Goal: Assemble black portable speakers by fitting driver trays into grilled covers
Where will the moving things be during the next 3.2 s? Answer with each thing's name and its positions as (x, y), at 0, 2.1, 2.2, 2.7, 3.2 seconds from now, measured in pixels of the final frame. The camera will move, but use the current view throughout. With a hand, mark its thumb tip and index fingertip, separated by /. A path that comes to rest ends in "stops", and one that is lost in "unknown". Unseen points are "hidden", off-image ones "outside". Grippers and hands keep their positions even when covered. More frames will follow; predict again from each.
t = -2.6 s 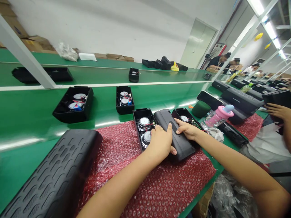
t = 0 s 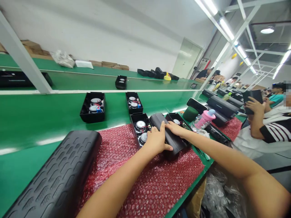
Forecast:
closed black speaker with grilled cover: (167, 134) hidden (160, 102) (165, 101) (165, 101)
black tray with two speaker drivers: (93, 107) (93, 107) (93, 107) (117, 104) (127, 138)
black tray with two speaker drivers: (134, 102) (134, 102) (134, 102) (157, 95) (197, 116)
left hand: (170, 149)/(162, 121) (114, 121)/(109, 111) (110, 119)/(108, 110) (115, 115)/(111, 112) (119, 159)/(120, 158)

